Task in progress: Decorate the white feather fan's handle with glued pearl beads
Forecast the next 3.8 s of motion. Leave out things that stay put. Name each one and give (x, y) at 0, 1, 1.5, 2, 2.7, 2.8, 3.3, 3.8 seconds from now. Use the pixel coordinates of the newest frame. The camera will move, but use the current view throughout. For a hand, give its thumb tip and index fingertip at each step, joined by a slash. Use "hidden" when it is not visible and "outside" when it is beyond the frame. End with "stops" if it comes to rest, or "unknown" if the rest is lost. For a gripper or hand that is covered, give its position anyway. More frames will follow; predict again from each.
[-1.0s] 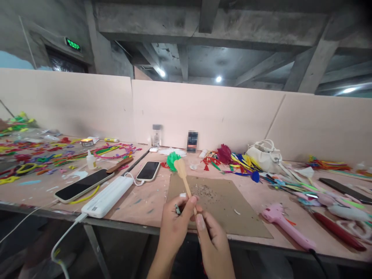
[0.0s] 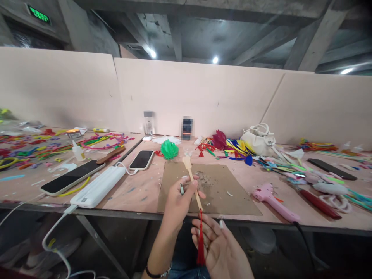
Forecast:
wooden fan handle with red tassel: (194, 186) (196, 186) (197, 186) (197, 186) (195, 185) (197, 188) (203, 193) (201, 200)
light blue pen-like tool: (182, 189) (183, 189) (185, 190) (185, 190) (185, 190) (187, 191) (199, 196) hidden
left hand: (199, 179)/(198, 178) (201, 182)/(200, 181) (202, 182)/(201, 181) (203, 183)/(202, 182) (200, 182)/(199, 179) (200, 183)/(199, 179) (206, 192)/(199, 179) (202, 188)/(200, 180)
right hand: (218, 219)/(200, 216) (285, 212)/(262, 197) (260, 207)/(255, 202) (234, 187)/(231, 190) (219, 201)/(217, 207) (237, 207)/(235, 213) (261, 227)/(251, 217) (223, 203)/(224, 208)

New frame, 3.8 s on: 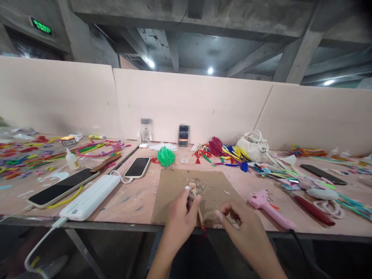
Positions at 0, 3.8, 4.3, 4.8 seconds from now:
bunch of green feathers: (166, 157) (167, 149) (166, 152) (167, 159)
right hand: (220, 211)/(221, 217) (172, 157)/(176, 157) (177, 156)/(178, 157) (181, 153)/(182, 155)

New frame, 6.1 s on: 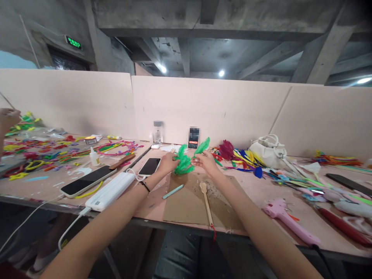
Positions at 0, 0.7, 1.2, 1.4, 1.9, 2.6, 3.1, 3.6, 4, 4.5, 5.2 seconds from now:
wooden fan handle with red tassel: (207, 204) (207, 204) (206, 205) (207, 205) (184, 167) (185, 164) (187, 164) (185, 163) (183, 163) (183, 162) (188, 177)
single green feather: (203, 146) (199, 149) (208, 144) (210, 144) (211, 142) (204, 150) (206, 148) (204, 149) (197, 148) (198, 148) (214, 146)
left hand: (182, 156)/(180, 153) (189, 160)/(187, 158) (208, 185)/(195, 184) (209, 189)/(201, 185) (193, 152)/(192, 149) (191, 151)/(190, 144) (192, 151)/(192, 144) (191, 150)/(188, 141) (187, 146)/(187, 145) (186, 147)/(187, 145) (201, 164)/(202, 165)
right hand: (193, 151)/(193, 154) (194, 152)/(195, 154) (204, 144)/(205, 146) (204, 144)/(206, 146) (204, 142)/(206, 143) (195, 149)/(196, 150) (191, 150)/(192, 151) (193, 148)/(194, 151) (207, 145)/(207, 147) (203, 145)/(202, 149) (203, 145)/(202, 152)

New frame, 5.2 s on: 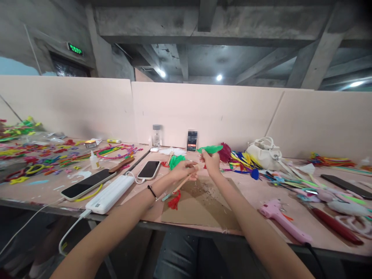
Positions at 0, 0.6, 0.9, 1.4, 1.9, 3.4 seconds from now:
wooden fan handle with red tassel: (186, 179) (191, 186) (191, 186) (191, 186) (191, 186) (192, 190)
single green feather: (211, 149) (185, 158) (187, 158) hidden hidden hidden
left hand: (199, 166)/(199, 168) (187, 154)/(186, 152) (188, 154)/(188, 152) (191, 155)/(192, 155) (194, 158)/(194, 159) (196, 184)/(195, 182)
right hand: (201, 148)/(200, 155) (189, 163)/(184, 162) (190, 153)/(192, 155) (191, 152)/(192, 156) (195, 149)/(196, 152) (276, 220)/(282, 217)

